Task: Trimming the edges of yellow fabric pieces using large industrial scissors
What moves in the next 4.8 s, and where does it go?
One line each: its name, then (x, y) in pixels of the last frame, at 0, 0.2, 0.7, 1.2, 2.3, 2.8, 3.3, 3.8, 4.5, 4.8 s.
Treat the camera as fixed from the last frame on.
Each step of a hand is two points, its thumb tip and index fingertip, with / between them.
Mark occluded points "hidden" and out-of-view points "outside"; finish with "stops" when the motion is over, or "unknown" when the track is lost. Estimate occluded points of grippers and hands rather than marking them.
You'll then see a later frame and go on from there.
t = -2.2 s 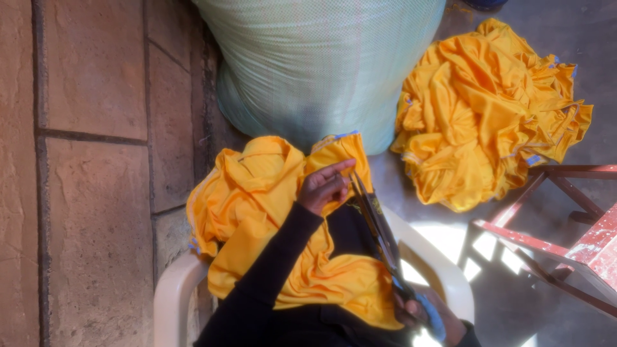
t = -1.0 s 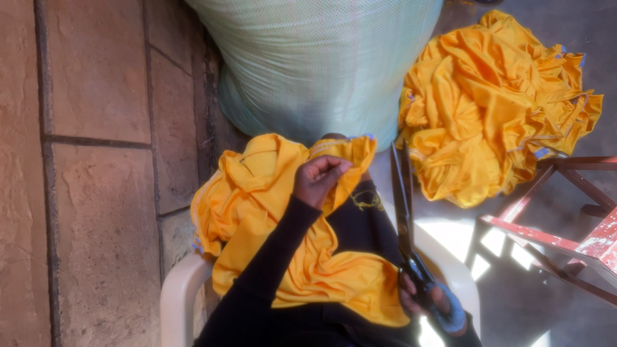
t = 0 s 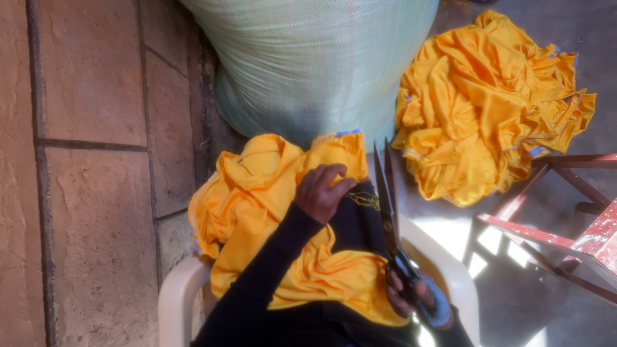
large black scissors: (391, 236) (390, 237) (384, 239) (390, 235) (386, 244) (379, 252) (374, 230) (382, 226) (385, 229) (349, 213)
yellow shirt with blue trim: (280, 224) (279, 223) (276, 223) (275, 224) (277, 222) (277, 222) (278, 222) (279, 221) (292, 227) (281, 232)
left hand: (347, 179)/(353, 177) (345, 175)/(344, 176) (328, 174)/(330, 173) (336, 177)/(337, 162) (332, 167)/(333, 172) (333, 167)/(332, 170) (341, 175)/(341, 178) (331, 171)/(330, 171) (312, 182)/(315, 154) (280, 197)/(270, 181)
right hand: (420, 287)/(400, 290) (418, 288)/(399, 291) (411, 289)/(393, 292) (414, 284)/(396, 287) (413, 298)/(395, 301) (406, 309)/(394, 307) (395, 282)/(385, 280) (404, 275)/(392, 276) (410, 280)/(392, 279) (379, 268)/(365, 269)

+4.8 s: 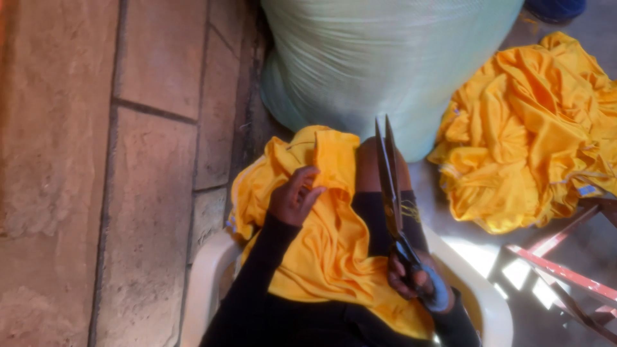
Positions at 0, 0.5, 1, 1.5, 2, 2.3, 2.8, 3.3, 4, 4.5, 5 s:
large black scissors: (394, 217) (381, 229) (362, 257) (355, 247) (353, 237) (368, 233) (372, 234) (374, 253) (354, 241) (366, 237) (380, 237)
left hand: (323, 189)/(315, 171) (319, 179)/(318, 177) (305, 172)/(306, 172) (313, 184)/(310, 187) (321, 189)/(319, 192) (320, 183)/(316, 178) (320, 185)/(323, 170) (311, 177)/(311, 177) (310, 187)/(314, 188) (303, 184)/(307, 184) (326, 201)/(324, 180)
right hand: (422, 278)/(401, 276) (406, 282)/(390, 281) (398, 311)/(386, 313) (388, 294)/(379, 300) (393, 276)/(373, 288) (411, 277)/(382, 288) (410, 277)/(383, 288) (422, 307)/(393, 309) (391, 288)/(373, 295) (394, 276)/(380, 290) (409, 282)/(389, 291)

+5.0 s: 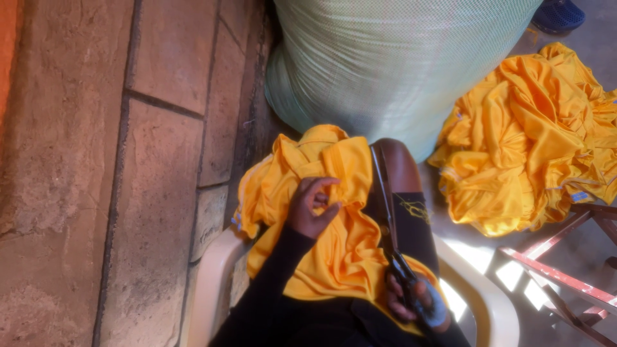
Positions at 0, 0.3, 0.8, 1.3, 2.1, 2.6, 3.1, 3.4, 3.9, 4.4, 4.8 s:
large black scissors: (390, 241) (388, 245) (380, 272) (363, 246) (394, 238) (389, 253) (377, 263) (361, 239) (396, 235) (399, 181) (415, 176)
left hand: (338, 203)/(337, 183) (334, 194)/(335, 195) (325, 188)/(325, 189) (334, 195)/(334, 197) (345, 206)/(345, 179) (326, 187)/(326, 182) (322, 185)/(320, 181) (331, 193)/(331, 189) (350, 210)/(351, 207) (394, 305)/(413, 288) (381, 242)/(372, 216)
right hand: (420, 286)/(398, 295) (420, 293)/(398, 297) (430, 335)/(406, 333) (396, 296)/(384, 304) (426, 294)/(404, 292) (431, 312)/(407, 309) (418, 325)/(400, 320) (398, 305)/(386, 302) (420, 291)/(402, 285) (418, 220)/(400, 227) (439, 210)/(409, 222)

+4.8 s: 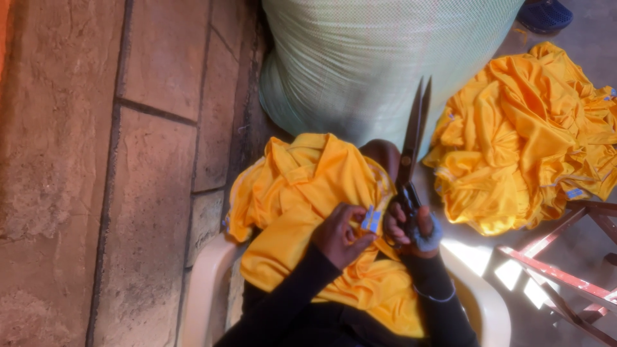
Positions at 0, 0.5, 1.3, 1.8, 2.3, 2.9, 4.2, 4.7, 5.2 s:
large black scissors: (406, 173) (431, 193) (391, 183) (398, 183) (395, 183) (394, 182) (379, 183) (436, 198) (455, 208)
yellow shirt with blue trim: (313, 220) (313, 215) (314, 225) (312, 222) (308, 220) (306, 226) (317, 228) (339, 205) (333, 236)
left hand: (372, 239)/(364, 213) (351, 230)/(350, 221) (306, 182)/(315, 173) (297, 180)/(298, 177) (298, 185)/(297, 189) (296, 190)/(304, 187) (319, 190)/(317, 193) (333, 146)/(333, 109) (260, 275)/(257, 258)
right hand: (430, 207)/(401, 219) (453, 246)/(426, 251) (409, 213)/(391, 228) (412, 215)/(397, 229) (408, 219)/(395, 230) (403, 220)/(392, 230) (391, 217)/(378, 230) (453, 250)/(426, 260) (467, 270)/(441, 269)

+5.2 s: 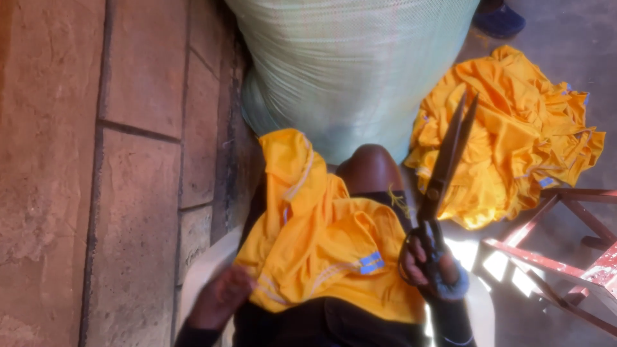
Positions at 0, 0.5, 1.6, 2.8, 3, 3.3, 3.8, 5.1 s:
large black scissors: (431, 202) (442, 222) (425, 213) (429, 215) (426, 214) (431, 219) (397, 210) (383, 222)
yellow shirt with blue trim: (323, 241) (317, 239) (309, 237) (317, 237) (317, 232) (330, 244) (313, 235) (316, 236)
left hand: (254, 286)/(249, 269) (371, 274)/(378, 238) (358, 233)/(354, 221) (380, 270)/(382, 233) (378, 247)/(391, 233) (349, 238)/(340, 230) (217, 198)/(233, 181) (301, 216)/(310, 199)
right hand: (446, 258)/(424, 261) (456, 281)/(432, 281) (438, 268)/(419, 270) (441, 270)/(423, 272) (440, 272)/(421, 273) (442, 277)/(424, 279) (411, 264)/(398, 265) (399, 275)/(389, 279)

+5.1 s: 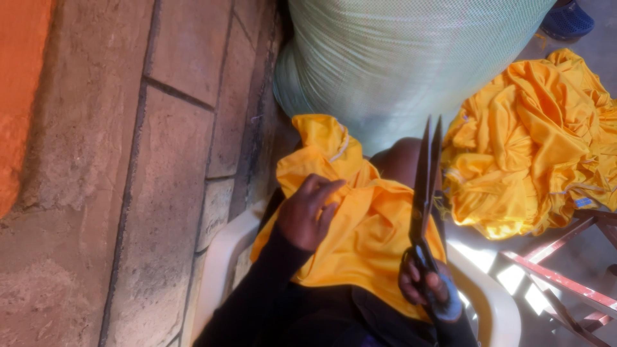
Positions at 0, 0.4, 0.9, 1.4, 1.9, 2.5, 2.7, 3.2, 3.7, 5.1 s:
large black scissors: (419, 220) (414, 223) (407, 222) (405, 223) (401, 228) (362, 243) (357, 238) (353, 230) (421, 206) (437, 197)
yellow shirt with blue trim: (347, 224) (350, 220) (349, 220) (346, 220) (342, 219) (340, 219) (339, 220) (338, 220) (345, 223) (322, 202)
left hand: (334, 202)/(345, 185) (338, 179)/(333, 181) (337, 185)/(339, 180) (334, 180)/(328, 182) (318, 172)/(319, 171) (313, 174)/(315, 176) (315, 179)/(317, 182) (307, 177)/(310, 180) (295, 220)/(318, 204) (412, 220)/(408, 204)
right hand: (432, 276)/(417, 278) (425, 280)/(411, 282) (421, 277)/(408, 281) (418, 278)/(406, 282) (415, 280)/(405, 284) (416, 291)/(396, 301) (406, 280)/(385, 292) (395, 273)/(381, 285) (447, 256)/(422, 261) (442, 231)/(417, 239)

